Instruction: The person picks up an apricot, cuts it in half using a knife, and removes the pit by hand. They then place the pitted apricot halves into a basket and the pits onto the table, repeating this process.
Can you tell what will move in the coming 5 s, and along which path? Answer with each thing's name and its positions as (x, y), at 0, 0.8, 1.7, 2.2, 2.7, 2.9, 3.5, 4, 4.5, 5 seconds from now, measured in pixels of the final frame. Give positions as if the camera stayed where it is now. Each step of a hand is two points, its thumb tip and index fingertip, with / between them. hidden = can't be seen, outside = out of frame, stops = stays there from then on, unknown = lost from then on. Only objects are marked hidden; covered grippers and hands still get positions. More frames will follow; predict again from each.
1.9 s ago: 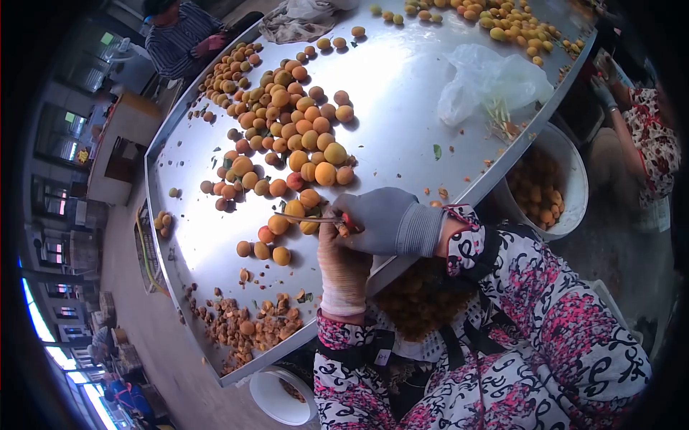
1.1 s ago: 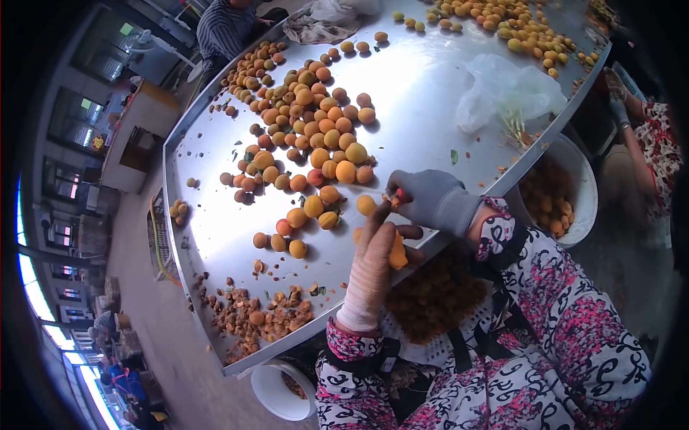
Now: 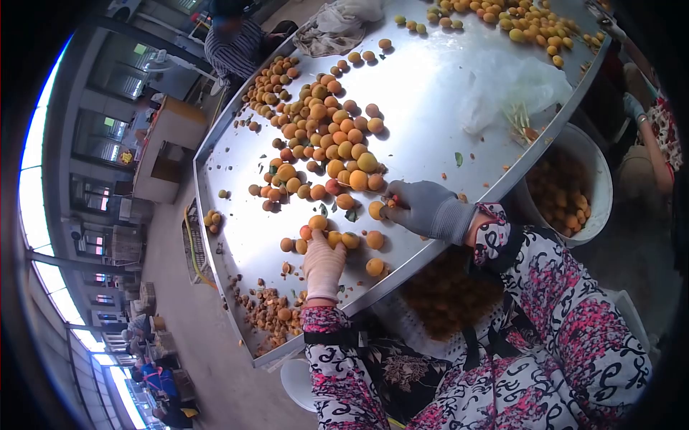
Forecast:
curved knife with red handle: (385, 199) (375, 233) (376, 240) (379, 225) (377, 227) (378, 236) (372, 231) (381, 181) (384, 185) (388, 179)
large yellow apricot: (334, 239) (327, 231) (343, 225) (346, 221) (347, 224) (353, 224) (353, 225) (385, 230) (377, 220) (366, 237)
left hand: (342, 245)/(321, 232) (330, 241)/(322, 211) (327, 230)/(350, 214) (332, 223)/(344, 207) (342, 223)/(345, 210) (330, 225)/(349, 210) (327, 224)/(349, 210) (395, 233)/(366, 212) (375, 226)/(372, 209) (343, 227)/(377, 214)
right hand: (385, 211)/(394, 198) (382, 247)/(393, 237) (371, 254)/(380, 242) (373, 240)/(388, 230) (375, 243)/(385, 232) (371, 247)/(375, 227) (368, 247)/(375, 236) (370, 193)/(376, 204) (369, 202)/(366, 187) (375, 203)/(376, 195)

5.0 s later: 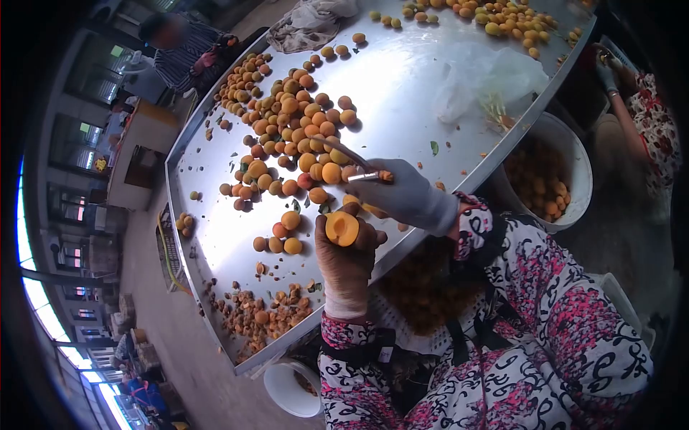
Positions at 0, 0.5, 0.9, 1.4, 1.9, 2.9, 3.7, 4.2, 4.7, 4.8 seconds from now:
curved knife with red handle: (363, 164) (368, 158) (377, 155) (384, 150) (383, 151) (376, 164) (358, 176) (387, 115) (392, 132) (368, 152)
large yellow apricot: (341, 228) (353, 227) (439, 298) hidden hidden hidden hidden (362, 219) (379, 219) (375, 225)
left hand: (317, 219)/(352, 204) (344, 222)/(358, 207) (442, 289)/(448, 288) (409, 281)/(411, 282) (406, 222)/(410, 221) (466, 252)/(465, 240) (324, 204)/(349, 196) (336, 206)/(372, 196) (357, 206)/(381, 206) (361, 199)/(380, 205)
right hand: (350, 190)/(351, 182) (357, 178)/(362, 187) (369, 178)/(374, 182) (382, 175)/(381, 176) (362, 173)/(367, 182) (367, 170)/(371, 169) (348, 185)/(355, 184) (363, 133)/(367, 155) (354, 140)/(359, 150) (340, 169)/(343, 167)

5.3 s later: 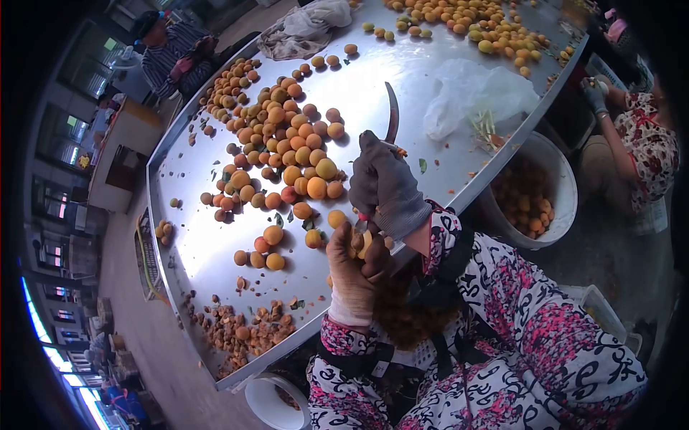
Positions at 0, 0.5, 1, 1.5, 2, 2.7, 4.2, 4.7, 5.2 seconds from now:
curved knife with red handle: (390, 140) (375, 144) (325, 224) (356, 169) (351, 176) (332, 207) (327, 240) (331, 242) (334, 241)
large yellow apricot: (362, 243) (359, 246) (357, 249) (355, 252) (407, 302) hidden hidden hidden hidden
yellow-orange apricot: (273, 234) (273, 234) (273, 234) (273, 234) (273, 234) (325, 238) (298, 232) (303, 231) (315, 234)
left hand: (341, 227)/(370, 230) (341, 226)/(349, 218) (321, 222)/(330, 209) (362, 247)/(357, 237) (328, 248)/(312, 226) (335, 254)/(315, 223) (296, 238)/(296, 216) (295, 237)/(309, 219) (291, 234)/(314, 226)
right hand: (360, 142)/(367, 173) (342, 148)/(336, 160) (326, 240)/(324, 217) (352, 189)/(365, 183) (351, 197)/(360, 192) (327, 227)/(341, 235) (330, 260)/(340, 254) (330, 258)/(337, 247) (333, 257)/(341, 238)

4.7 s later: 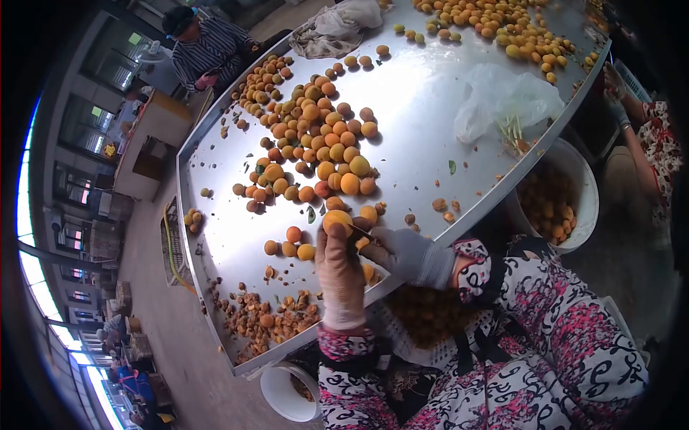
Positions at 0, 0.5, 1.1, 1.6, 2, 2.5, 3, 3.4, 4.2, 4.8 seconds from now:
curved knife with red handle: (365, 234) (368, 234) (383, 188) (383, 174) (380, 188) (383, 203) (425, 144) (427, 152) (426, 143) (362, 227)
yellow-orange apricot: (337, 224) (347, 228) (342, 228) (382, 222) (368, 230) (352, 239) (396, 239) (396, 239) (395, 247) (422, 272)
left hand: (332, 227)/(345, 211) (327, 225)/(349, 218) (325, 231)/(333, 217) (366, 226)/(355, 204) (374, 226)/(368, 206) (323, 231)/(362, 215) (373, 225)/(395, 221) (374, 225)/(390, 218) (377, 224)/(400, 235) (350, 220)/(374, 211)
right hand: (363, 249)/(370, 240) (366, 249)/(374, 232) (370, 209)/(380, 209) (366, 195)/(364, 185) (366, 203)/(372, 198) (373, 226)/(369, 225) (393, 146)/(395, 175) (391, 155)/(386, 174) (406, 135)/(417, 176) (381, 242)/(378, 221)

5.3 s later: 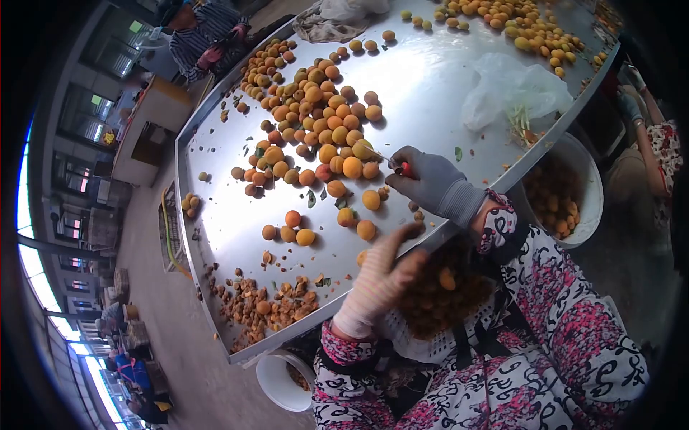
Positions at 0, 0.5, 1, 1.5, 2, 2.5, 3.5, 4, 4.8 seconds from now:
curved knife with red handle: (389, 161) (392, 166) (364, 191) (378, 216) (378, 227) (376, 220) (376, 213) (372, 215) (376, 195)
red-blushed yellow apricot: (347, 217) (349, 215) (355, 227) (343, 223) (340, 232) (348, 212) (357, 205) (356, 208) hidden
left hand: (421, 257)/(415, 228) (347, 227)/(345, 202) (367, 233)/(358, 208) (359, 232)/(349, 204) (353, 239)/(347, 215) (328, 214)/(357, 193) (339, 199)/(351, 188) (344, 195)/(357, 198) (408, 210)/(379, 185)
right hand: (391, 179)/(400, 162) (394, 183)/(403, 172) (361, 217)/(369, 223) (391, 231)/(397, 224) (393, 244)/(393, 233) (374, 236)/(379, 226) (377, 229)/(379, 213) (368, 231)/(368, 231) (374, 183)/(371, 176)

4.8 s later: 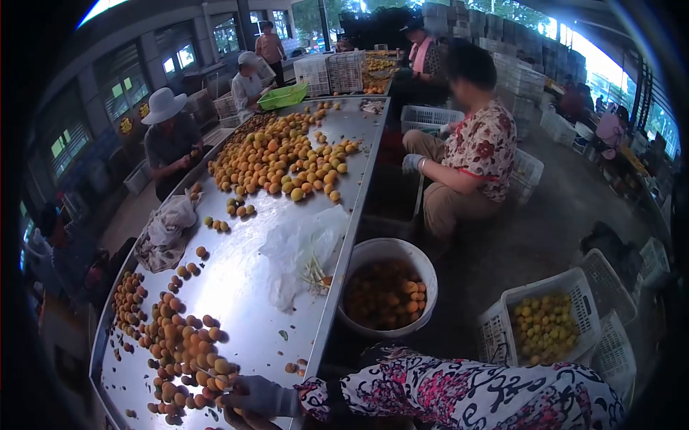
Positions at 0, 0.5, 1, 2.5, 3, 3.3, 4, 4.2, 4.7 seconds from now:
curved knife with red handle: (234, 403) (225, 395) (253, 412) (227, 357) (217, 366) (222, 363) (225, 381) (237, 392) (231, 388)
red-blushed yellow apricot: hidden hidden (241, 423) (260, 412) (238, 412) (241, 421) hidden hidden hidden
small yellow apricot: outside outside outside outside outside outside outside (231, 425) (231, 410)
left hand: (244, 410)/(227, 400) (223, 401)/(229, 382) (225, 422)/(236, 409) (242, 406)/(255, 399) (239, 408)/(241, 399) (244, 415)/(242, 408) outside (239, 428)/(232, 419) (243, 414)/(222, 400)
right hand: (224, 400)/(224, 393) (226, 401)/(231, 391) (255, 429)/(255, 420) (210, 365)/(227, 384) (200, 377)/(212, 386) (216, 382)/(222, 379) (227, 396)/(236, 396) (236, 407)/(244, 401) (235, 404)/(247, 410)

